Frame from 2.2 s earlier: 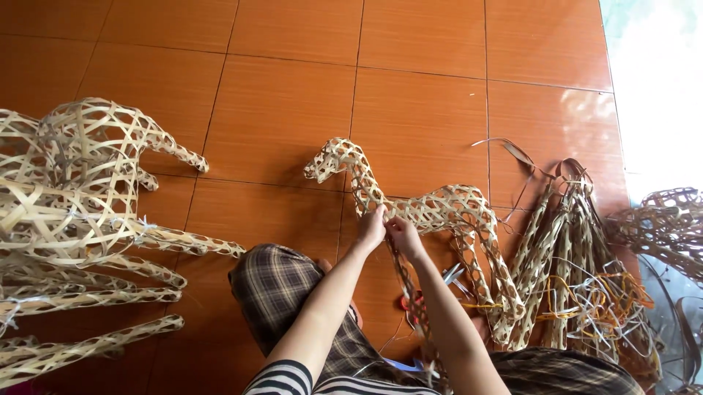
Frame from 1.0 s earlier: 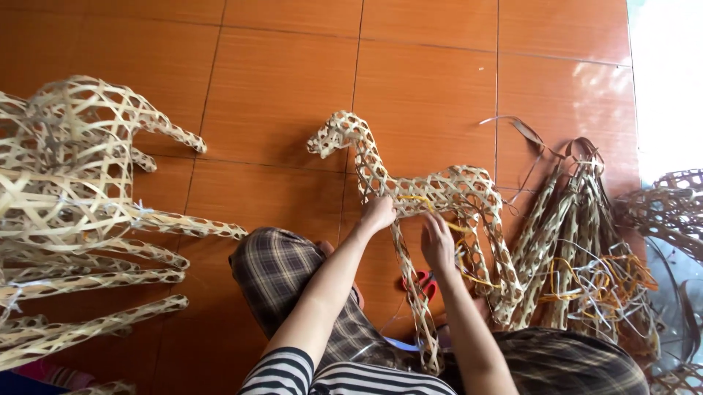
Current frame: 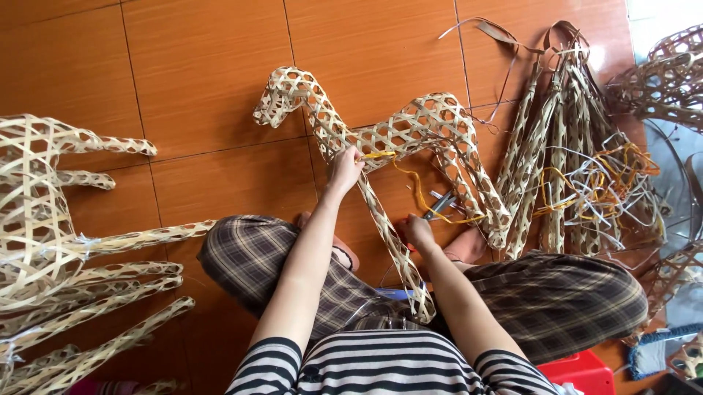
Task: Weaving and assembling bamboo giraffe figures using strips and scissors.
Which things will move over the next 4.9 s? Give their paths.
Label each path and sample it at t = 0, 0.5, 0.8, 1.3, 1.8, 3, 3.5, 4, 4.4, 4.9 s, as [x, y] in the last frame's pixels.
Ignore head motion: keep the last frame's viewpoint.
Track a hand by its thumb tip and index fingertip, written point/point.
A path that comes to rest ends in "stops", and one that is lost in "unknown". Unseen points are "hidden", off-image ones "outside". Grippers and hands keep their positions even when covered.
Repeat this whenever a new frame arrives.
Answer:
woven bamboo giraffe figure: [390, 136] [384, 133] [377, 141] [386, 132] [390, 136] [403, 129] [400, 132] [391, 138] [382, 149] [333, 14]
red-handled scissors: [426, 216] [424, 215] [422, 217] [424, 198] [428, 226] [374, 184] [409, 209] [381, 244] stops
yellow tying strip: [409, 176] [396, 169] [383, 161] [395, 160] [397, 168] [419, 170] [425, 172] [402, 187] [398, 198] [428, 242]
left hand: [362, 160]/[358, 158] [358, 154]/[355, 156] [353, 156]/[354, 157] [354, 146]/[356, 148] [361, 140]/[362, 144] [381, 136]/[381, 141] [384, 148]/[383, 155] [375, 160]/[374, 161] [333, 138]/[323, 135] [275, 45]/[264, 51]
right hand: [401, 219]/[407, 224] [414, 231]/[424, 229] [423, 226]/[427, 220] [419, 194]/[425, 197] [447, 205]/[447, 212] [365, 183]/[384, 176] [410, 217]/[414, 215] [404, 192]/[401, 194] [398, 201]/[394, 202] [403, 210]/[408, 214]

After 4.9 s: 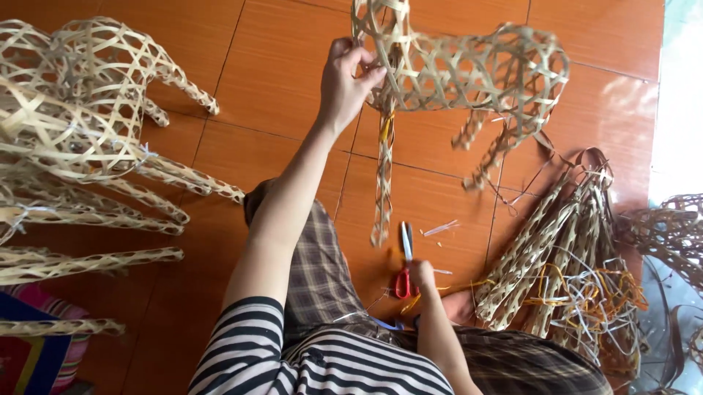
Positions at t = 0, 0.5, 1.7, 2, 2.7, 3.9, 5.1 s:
woven bamboo giraffe figure: [439, 72] [464, 118] [463, 134] [467, 133] [468, 146] [467, 165] [471, 151]
yellow tying strip: [415, 298] [462, 210] [446, 225] [441, 226] [437, 224] [541, 147] [461, 149]
left hand: [384, 74]/[373, 75] [417, 127]/[409, 119] [418, 131]/[418, 123] [421, 133]/[421, 127] [418, 131]/[423, 117] [429, 139]/[433, 137] [430, 138]/[428, 139]
right hand: [404, 258]/[406, 265] [449, 179]/[434, 176] [422, 164]/[430, 142] [409, 165]/[438, 137] [414, 162]/[428, 138] [573, 176]/[571, 158] [467, 163]/[473, 172]

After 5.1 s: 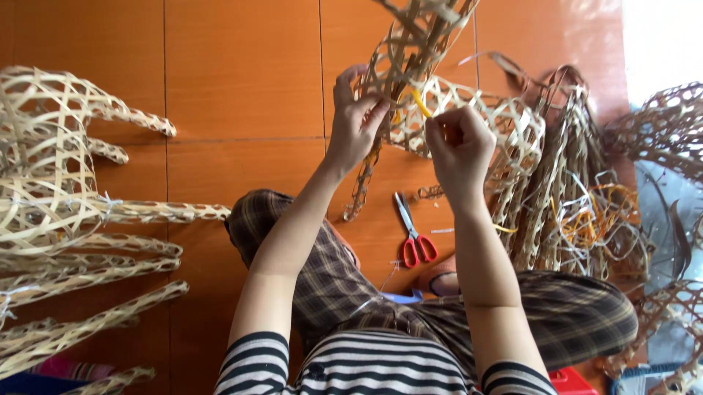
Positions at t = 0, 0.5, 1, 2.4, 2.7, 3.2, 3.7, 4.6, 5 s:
woven bamboo giraffe figure: [437, 104] [429, 97] [424, 103] [436, 118] [439, 117] [449, 120] stops
yellow tying strip: [423, 106] [424, 96] [425, 86] [396, 127] [393, 133] [398, 117] [399, 122] [402, 130] [392, 145]
left hand: [390, 103]/[389, 105] [393, 109]/[394, 113] [403, 116]/[400, 102] [394, 115]/[393, 106] [394, 114]/[392, 109] [392, 122]/[394, 108] [383, 124]/[385, 115] [399, 131]/[393, 131] [392, 139]/[394, 136]
right hand: [433, 120]/[442, 127] [429, 83]/[432, 84] [429, 93]/[432, 95] [402, 137]/[414, 138] [403, 142]/[417, 146] [404, 120]/[416, 108] [400, 130]/[388, 110] [400, 140]/[412, 116] [405, 145]/[404, 115]

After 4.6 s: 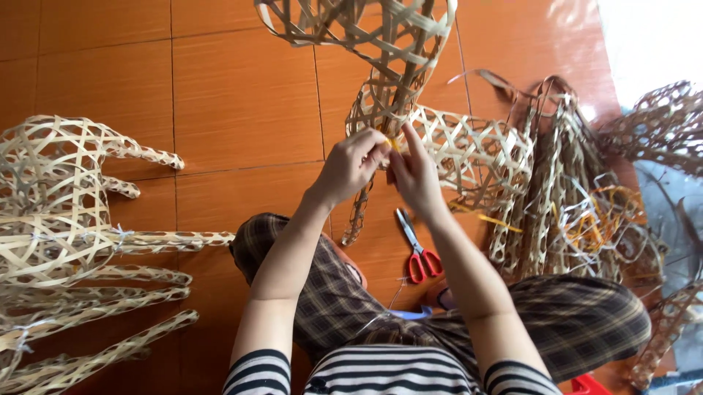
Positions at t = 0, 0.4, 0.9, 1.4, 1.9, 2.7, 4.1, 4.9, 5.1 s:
woven bamboo giraffe figure: [434, 137] [434, 135] [433, 136] [437, 141] [435, 136] [426, 141] [432, 140] [422, 140] [418, 135]
yellow tying strip: [392, 145] [383, 159] [383, 166] [395, 191] [376, 175] hidden [398, 148] [376, 142] [429, 183]
left hand: [388, 146]/[383, 146] [383, 154]/[384, 151] [384, 167]/[376, 162] [379, 159]/[380, 153] [352, 148]/[353, 154] [373, 157]/[375, 154] [381, 156]/[383, 152] [368, 150]/[363, 129] [364, 145]/[357, 128]
right hand: [391, 155]/[402, 131] [396, 158]/[392, 130] [390, 169]/[393, 164] [387, 160]/[386, 147] [402, 150]/[405, 148] [380, 162]/[388, 153] [424, 148]/[425, 127] [372, 167]/[375, 145] [364, 162]/[368, 146]

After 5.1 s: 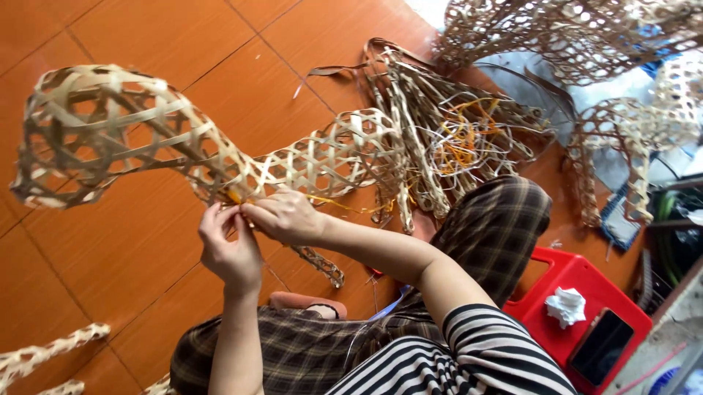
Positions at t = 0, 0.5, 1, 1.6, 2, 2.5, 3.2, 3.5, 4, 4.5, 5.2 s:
woven bamboo giraffe figure: [280, 170] [292, 177] [296, 179] [297, 174] [302, 185] [269, 185] [297, 176] [298, 188] [302, 186] [308, 180] [321, 185]
red-handled scissors: [373, 270] [373, 270] [373, 270] [373, 270] [373, 270] [368, 247] [376, 259] [367, 287] [268, 232] [254, 218] [273, 219]
yellow tying strip: [319, 201] [356, 225] [248, 213] [331, 196] [338, 206] [300, 219] [291, 212] [282, 225] [249, 216] [251, 219] [268, 220]
left hand: [240, 210]/[218, 203] [246, 210]/[238, 206] [249, 217]/[246, 213] [254, 204]/[258, 203] [258, 212]/[259, 212] [216, 201]/[214, 204] [220, 195]/[222, 192] [228, 200]/[233, 202] [239, 205]/[246, 211] [242, 205]/[248, 212] [257, 208]/[259, 213]
right hand: [252, 222]/[245, 207] [248, 211]/[244, 206] [256, 211]/[248, 201] [259, 229]/[259, 224] [277, 259]/[267, 251] [379, 259]/[376, 249] [369, 256]/[371, 264] [371, 303]/[368, 300] [294, 220]/[274, 245] [282, 205]/[259, 235] [291, 218]/[278, 231]

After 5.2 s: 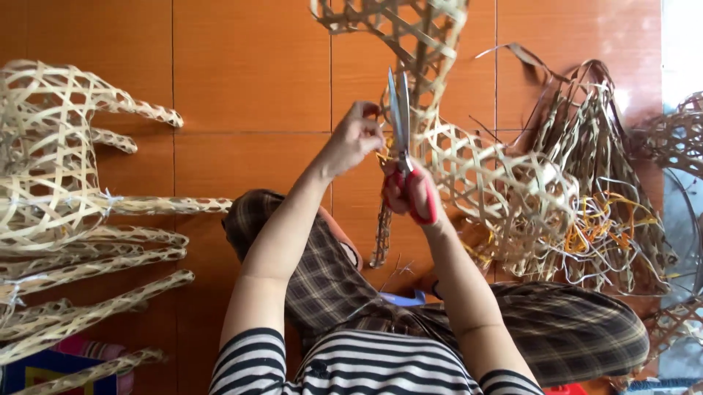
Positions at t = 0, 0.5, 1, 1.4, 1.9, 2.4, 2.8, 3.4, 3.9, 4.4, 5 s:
woven bamboo giraffe figure: [456, 162] [379, 92] [355, 87] [365, 99] [372, 91] [404, 91] [409, 93] [455, 74] [500, 71] [511, 85] [519, 109]
red-handled scissors: [403, 162] [408, 218] [415, 225] stops
yellow tying strip: [387, 156] [435, 257] [505, 264] hidden hidden hidden hidden hidden hidden hidden hidden
woven bamboo leg tube: hidden [521, 181] [547, 183] [549, 167] [512, 179] [349, 178] [337, 165] [381, 203] [330, 155] [296, 158] [302, 157]
left hand: [383, 136]/[380, 142] [276, 62]/[294, 61] [266, 71]/[270, 71] [295, 84]/[291, 76] [301, 88]/[300, 76] [289, 85]/[337, 88] [308, 85]/[332, 103] [401, 168]/[430, 159] [394, 134]/[398, 105] [409, 136]/[402, 119] [418, 146]/[412, 132]
right hand: [422, 175]/[389, 171] [397, 224]/[410, 219] [495, 203]/[513, 200] [530, 191]/[525, 190] [497, 186]/[506, 182] [364, 245]/[365, 228] [400, 189]/[404, 180] [479, 127]/[521, 107] [518, 125]/[500, 119] [505, 144]/[520, 124] [500, 165]/[532, 153]

